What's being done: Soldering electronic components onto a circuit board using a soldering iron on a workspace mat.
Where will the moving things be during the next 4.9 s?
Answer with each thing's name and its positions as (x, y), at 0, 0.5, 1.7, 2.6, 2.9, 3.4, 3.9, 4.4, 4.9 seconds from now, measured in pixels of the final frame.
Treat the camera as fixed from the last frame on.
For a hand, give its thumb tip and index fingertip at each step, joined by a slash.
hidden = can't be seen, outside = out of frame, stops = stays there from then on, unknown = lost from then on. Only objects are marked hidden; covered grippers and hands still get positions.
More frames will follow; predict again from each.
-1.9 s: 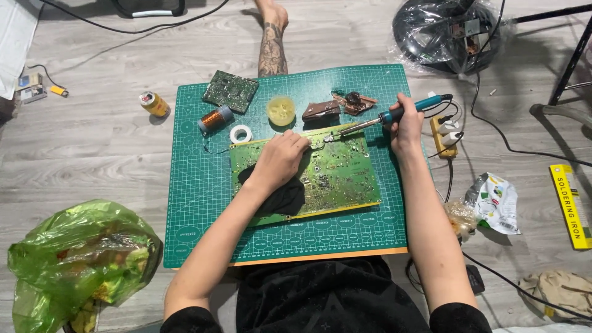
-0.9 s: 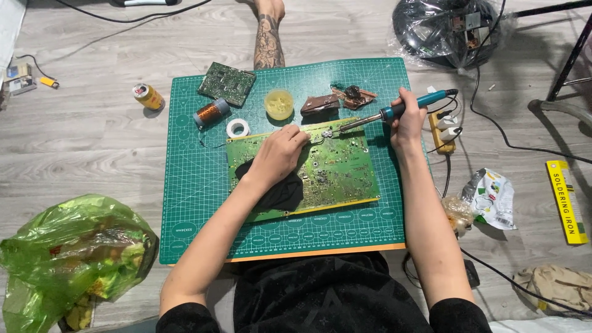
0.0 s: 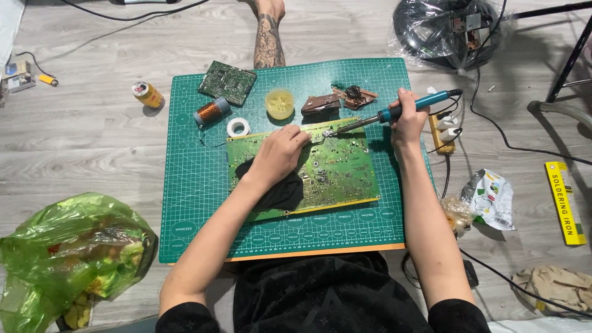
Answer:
right hand: (404, 88)/(394, 106) (415, 89)/(402, 101) (417, 86)/(398, 97) (419, 80)/(399, 94) (419, 81)/(400, 94) (417, 81)/(398, 94) stops

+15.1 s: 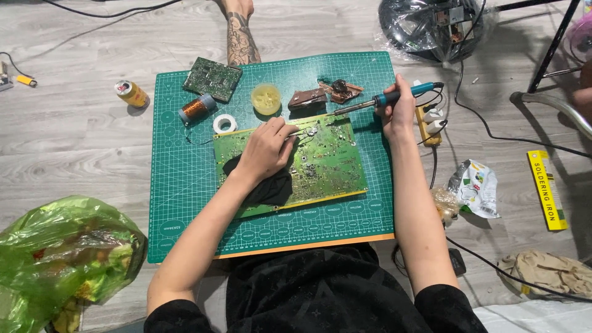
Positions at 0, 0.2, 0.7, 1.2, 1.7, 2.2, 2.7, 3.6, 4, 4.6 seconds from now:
teal-handled soldering iron: (382, 100) (382, 100) (382, 100) (383, 100) (372, 106) (368, 108) (373, 108) (371, 108) (373, 107) (383, 103)
right hand: (402, 74)/(387, 92) (402, 75)/(387, 93) (401, 74)/(385, 92) (402, 74)/(388, 93) (389, 78)/(375, 97) (383, 84)/(372, 100) (389, 84)/(377, 100) (387, 84)/(374, 97) (390, 82)/(374, 89) (401, 81)/(385, 87)

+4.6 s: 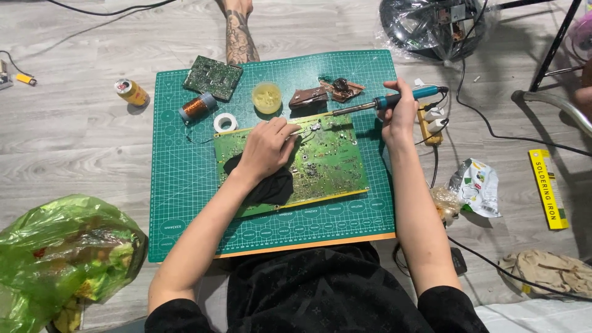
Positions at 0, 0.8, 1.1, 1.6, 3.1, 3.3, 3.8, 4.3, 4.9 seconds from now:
teal-handled soldering iron: (384, 102) (374, 106) (374, 106) (374, 106) (374, 104) (374, 103) (384, 102) (383, 95) (369, 94)
right hand: (403, 80)/(386, 86) (391, 80)/(375, 91) (390, 80)/(374, 91) (388, 81)/(374, 91) (389, 79)/(374, 90) (388, 79)/(373, 89) (391, 80)/(376, 88) (396, 74)/(384, 80) (387, 78)/(380, 90)

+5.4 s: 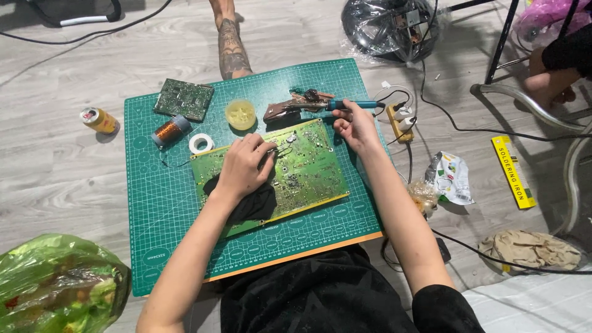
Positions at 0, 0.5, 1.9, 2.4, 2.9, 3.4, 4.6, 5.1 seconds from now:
metal tweezers: (277, 149) (276, 150) (274, 150) (280, 122) (275, 120) (274, 117) (274, 139) (274, 143)
left hand: (273, 151)/(273, 147) (272, 152)/(272, 148) (269, 154)/(269, 146) (292, 150)/(292, 143) (287, 146)/(288, 142) (283, 145)/(285, 139) (273, 145)/(272, 142) (274, 146)/(272, 143)
right hand: (347, 101)/(343, 108) (348, 103)/(345, 113) outside outside outside outside/(169, 314) (349, 107)/(341, 120) (349, 98)/(343, 111)

